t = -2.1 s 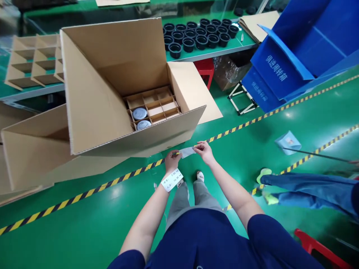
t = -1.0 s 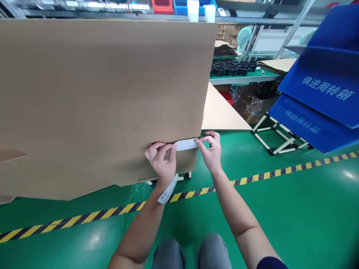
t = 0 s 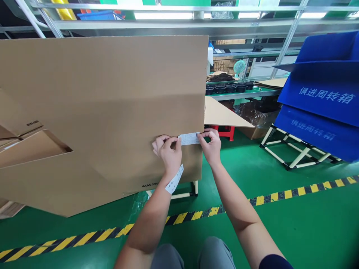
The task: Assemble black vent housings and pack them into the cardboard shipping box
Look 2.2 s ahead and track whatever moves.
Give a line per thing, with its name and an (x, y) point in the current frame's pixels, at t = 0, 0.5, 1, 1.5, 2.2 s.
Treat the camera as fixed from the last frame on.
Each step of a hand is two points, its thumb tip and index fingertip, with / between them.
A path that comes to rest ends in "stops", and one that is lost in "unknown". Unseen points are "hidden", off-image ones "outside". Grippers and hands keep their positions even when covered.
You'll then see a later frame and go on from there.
white weight label: (174, 180) (177, 180) (168, 188) (189, 156) (191, 148)
left hand: (180, 139)/(179, 141) (181, 141)/(166, 139) (169, 145)/(162, 147) (168, 152)/(177, 155) (182, 148)/(181, 149)
right hand: (198, 133)/(200, 138) (192, 140)/(191, 143) (174, 179)/(177, 179) (198, 153)/(200, 154) (200, 142)/(201, 145)

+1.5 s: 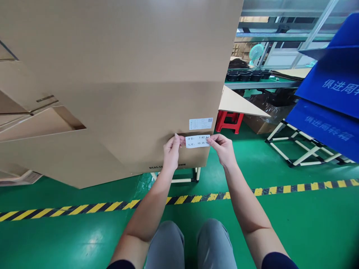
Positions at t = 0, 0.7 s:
white weight label: (197, 141) (200, 134)
left hand: (177, 135)/(185, 140) (190, 133)/(189, 135)
right hand: (207, 139)/(208, 141) (210, 129)/(210, 132)

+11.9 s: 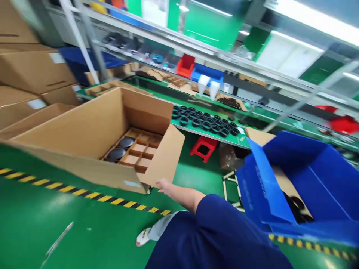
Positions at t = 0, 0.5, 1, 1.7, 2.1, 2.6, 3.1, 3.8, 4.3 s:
round black louvered vent cover: hidden hidden hidden (231, 118) (231, 118) (224, 113) (214, 112) (215, 110) (217, 109)
right hand: (157, 181)/(158, 183) (193, 172)/(197, 173) (211, 135)/(210, 137) (232, 116)/(230, 117) (234, 115)/(232, 117) (227, 109)/(229, 113) (222, 106)/(222, 108) (222, 104)/(217, 106) (226, 102)/(220, 105)

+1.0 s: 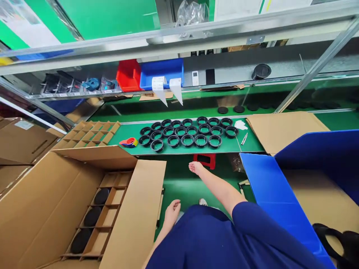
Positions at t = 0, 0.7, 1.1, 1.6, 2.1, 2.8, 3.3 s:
round black louvered vent cover: hidden (220, 110) (220, 110) (207, 109) (185, 123) stops
left hand: (183, 202)/(181, 203) (182, 143)/(181, 147) (176, 135)/(174, 140) (186, 128)/(184, 133) (172, 114)/(180, 116) (171, 113)/(181, 113) (172, 115)/(183, 113)
right hand: (188, 161)/(188, 164) (216, 113)/(214, 114) (221, 107)/(221, 109) (208, 105)/(212, 108) (189, 113)/(192, 115) (186, 114)/(182, 117) (191, 108)/(185, 114)

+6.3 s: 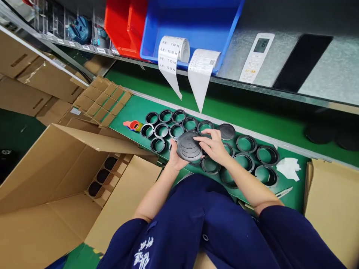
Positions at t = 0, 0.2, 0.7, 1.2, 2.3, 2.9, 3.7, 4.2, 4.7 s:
round black louvered vent cover: (190, 146) (193, 152) (199, 152) (223, 149) (268, 152) stops
round black louvered vent cover: (320, 133) (320, 133) (320, 133) (320, 133) (313, 127) (240, 128) (194, 157) (198, 157) (203, 156)
left hand: (172, 137)/(190, 136) (174, 141)/(195, 142) (180, 140)/(200, 143) (208, 143)/(216, 147) (202, 151)/(203, 149) (205, 144)/(209, 145) (181, 150)/(194, 148) (182, 149)/(200, 147) (196, 146)/(206, 146)
right hand: (200, 146)/(194, 143) (199, 148)/(193, 146) (205, 154)/(197, 146) (218, 159)/(229, 136) (306, 134)/(303, 133) (249, 130)/(253, 132) (199, 153)/(194, 152) (214, 149)/(203, 150) (201, 172)/(201, 151)

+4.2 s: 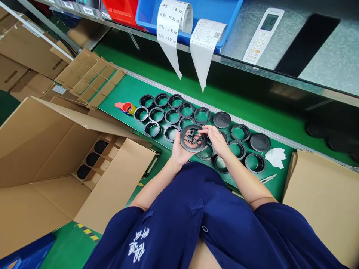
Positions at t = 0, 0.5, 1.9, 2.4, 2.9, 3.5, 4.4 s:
round black louvered vent cover: (194, 138) (199, 139) hidden (240, 129) stops
round black louvered vent cover: (317, 129) (317, 129) (317, 129) (317, 129) (275, 125) (203, 118) (194, 135)
left hand: (178, 130)/(195, 129) (191, 129)/(201, 131) (199, 138)/(201, 139) (191, 139)/(193, 136) unknown
right hand: (210, 130)/(198, 132) (195, 154)/(196, 134) (234, 128)/(244, 121) (292, 115)/(289, 116) (300, 116)/(300, 116) (208, 125)/(209, 131) (209, 127)/(197, 129)

